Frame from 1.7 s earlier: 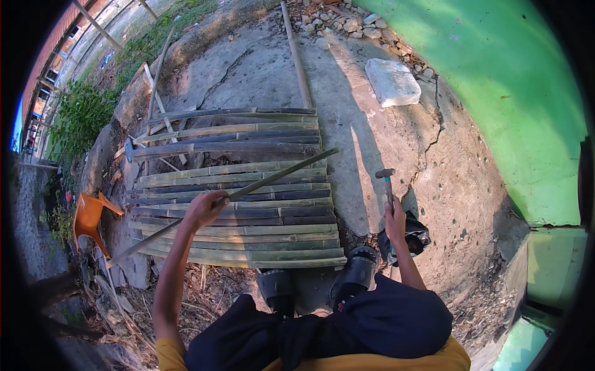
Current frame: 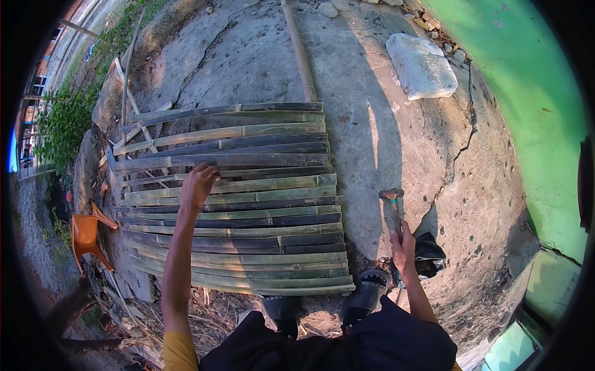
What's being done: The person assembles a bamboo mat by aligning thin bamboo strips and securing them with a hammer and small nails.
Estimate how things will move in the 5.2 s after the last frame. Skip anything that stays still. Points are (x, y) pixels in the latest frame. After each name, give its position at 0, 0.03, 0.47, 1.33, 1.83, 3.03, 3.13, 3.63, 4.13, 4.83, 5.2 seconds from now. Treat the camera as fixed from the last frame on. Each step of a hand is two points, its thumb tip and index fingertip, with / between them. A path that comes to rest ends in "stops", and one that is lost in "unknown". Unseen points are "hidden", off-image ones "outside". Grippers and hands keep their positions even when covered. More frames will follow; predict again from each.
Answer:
long thin bamboo strip: (216, 174) (216, 174) (214, 175) (216, 177) (243, 223) (283, 255) (284, 256) (282, 254) stops
hammer with teal and wood handle: (395, 219) (395, 219) (396, 219) (396, 221) (405, 222) (393, 218) (400, 218) (395, 211) (382, 210) (396, 210) (392, 210)
left hand: (217, 174)/(215, 167) (217, 175)/(216, 167) (215, 177)/(216, 167) (214, 176)/(218, 170) (250, 215)/(241, 215) (288, 252)/(279, 264) (289, 252)/(280, 263) (288, 249)/(279, 262) stops
right hand: (393, 228)/(396, 219) (393, 228)/(396, 219) (392, 228)/(395, 219) (392, 230)/(395, 221) (400, 234)/(403, 224) (392, 216)/(387, 217) (395, 216)/(390, 216) (391, 210)/(385, 208) (382, 210)/(377, 210) (393, 212)/(390, 204) (392, 213)/(394, 201)

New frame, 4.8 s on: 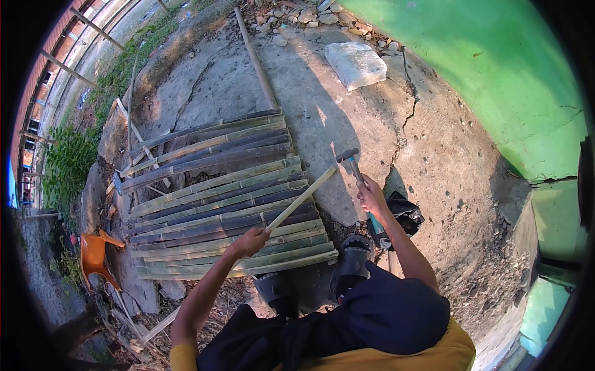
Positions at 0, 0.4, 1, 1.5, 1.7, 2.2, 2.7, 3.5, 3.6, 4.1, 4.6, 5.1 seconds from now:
long thin bamboo strip: (266, 232) (267, 230) (275, 235) stops
hammer with teal and wood handle: (359, 178) (356, 179) (357, 165) (369, 175) (392, 171) (367, 188) (360, 197) (364, 188) (361, 194) (361, 197) (364, 201) (361, 194)
left hand: (270, 227)/(265, 240) (272, 224)/(266, 237) (278, 230)/(272, 243) (280, 232)/(278, 244) (282, 231)/(281, 243) (281, 232)/(281, 242) (282, 230)/(282, 242) (281, 230)/(279, 243) stops
right hand: (356, 180)/(353, 176) (356, 181)/(356, 172) (356, 175)/(357, 160) (369, 181)/(368, 173) (385, 177)/(383, 172) (370, 190)/(371, 182) (360, 200)/(362, 189) (369, 188)/(371, 184) (363, 195)/(366, 191) (360, 202)/(364, 200) (363, 204)/(362, 208) (358, 201)/(361, 201)

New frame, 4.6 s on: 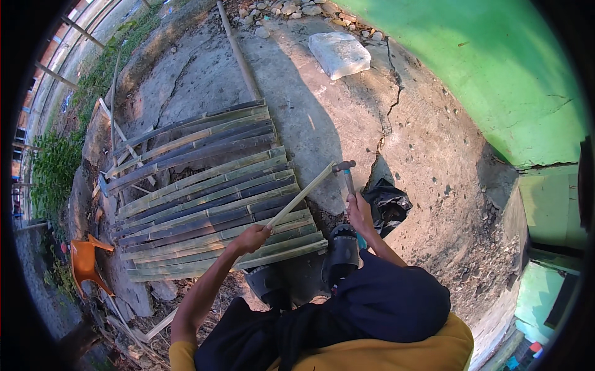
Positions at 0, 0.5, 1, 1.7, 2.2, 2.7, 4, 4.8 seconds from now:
long thin bamboo strip: (267, 228) (266, 228) (268, 224) (267, 227) (255, 225) (226, 235) (218, 248) (197, 235)
hammer with teal and wood handle: (351, 190) (349, 183) (348, 187) (354, 179) (371, 179) (352, 186) (353, 196) (353, 196)
left hand: (271, 222)/(269, 236) (271, 222)/(267, 237) (273, 220)/(270, 235) (274, 219)/(270, 232) (259, 219)/(251, 230) (227, 227)/(219, 245) (221, 243)/(213, 256) (199, 233)/(194, 223)
right hand: (350, 193)/(350, 197) (345, 190)/(349, 190) (349, 187)/(355, 187) (351, 184)/(355, 185) (367, 183)/(367, 186) (354, 184)/(359, 176) (316, 190)/(317, 176) (327, 201)/(339, 196)

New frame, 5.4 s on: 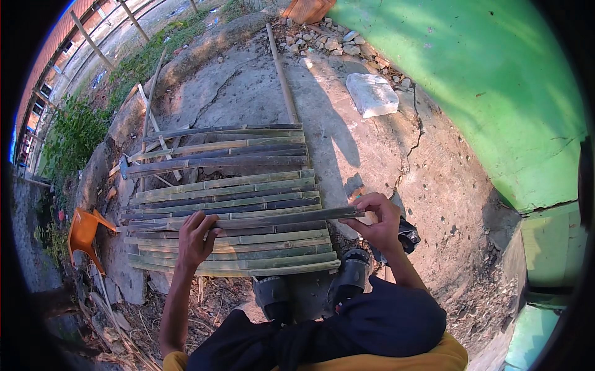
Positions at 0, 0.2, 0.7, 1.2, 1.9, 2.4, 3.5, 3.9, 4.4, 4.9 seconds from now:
long thin bamboo strip: (221, 224) (222, 224) (242, 234) (265, 238) (267, 238) (269, 236) (268, 233) (269, 232) (265, 235) (266, 237)
hammer with teal and wood handle: (372, 216) (372, 216) (372, 216) (369, 214) (377, 201) (364, 222) (378, 206) (363, 218) (356, 223) (379, 215)
left hand: (220, 226)/(215, 217) (221, 228)/(216, 218) (241, 236)/(233, 234) (270, 234)/(262, 238) (272, 234)/(262, 242) (273, 229)/(260, 240) (267, 231)/(269, 229) (268, 227)/(270, 227) (267, 231)/(266, 230) (275, 235)/(264, 238)
right hand: (343, 217)/(357, 206) (344, 218)/(356, 204) (355, 209)/(353, 201) (370, 217)/(375, 209) (371, 214)/(373, 212) (359, 227)/(363, 227) (367, 211)/(370, 212) (360, 223)/(364, 222) (354, 222)/(359, 224) (375, 218)/(374, 224)

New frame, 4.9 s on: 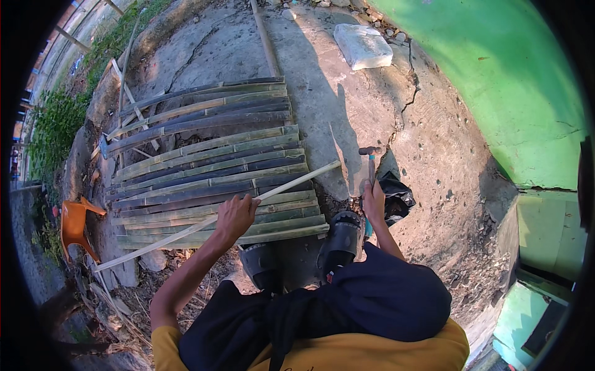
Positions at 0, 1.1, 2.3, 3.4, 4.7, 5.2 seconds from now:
long thin bamboo strip: (249, 202) (253, 210) (254, 236) (255, 234) (240, 233) (256, 238)
hammer with teal and wood handle: (371, 174) (362, 175) (362, 185) stops
left hand: (258, 199)/(247, 202) (265, 206)/(252, 209) (267, 232)/(254, 233) (267, 230)/(254, 232) (242, 233)/(229, 242) (254, 234)/(250, 250)
right hand: (367, 178)/(366, 185) (359, 173)/(365, 167) (327, 181)/(331, 174) (337, 177)/(336, 174) (346, 165)/(340, 159) (368, 146)/(365, 139)

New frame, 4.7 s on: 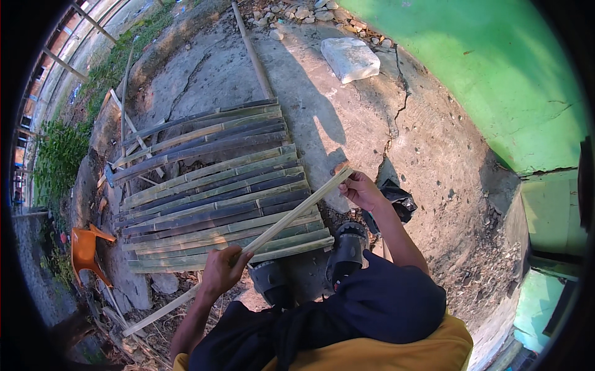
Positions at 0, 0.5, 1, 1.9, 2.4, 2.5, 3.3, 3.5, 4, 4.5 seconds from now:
long thin bamboo strip: (247, 251) (262, 255) (244, 243) (227, 243) (228, 239) (229, 238) (229, 237) (234, 242) (232, 245) (217, 233)
left hand: (250, 252)/(237, 261) (261, 251)/(258, 267) (244, 243)/(237, 255) (227, 242)/(222, 256) (225, 239)/(221, 254) (227, 238)/(223, 253) (228, 237)/(223, 251) (236, 240)/(229, 252) (235, 242)/(229, 253) (223, 229)/(215, 235)
right hand: (344, 178)/(338, 173) (362, 157)/(358, 151) (379, 199)/(377, 194) (371, 180)/(371, 176) (407, 217)/(407, 212) (410, 224)/(411, 220) (395, 209)/(396, 203) (391, 204)/(395, 200) (389, 202)/(391, 199) (403, 195)/(401, 191)

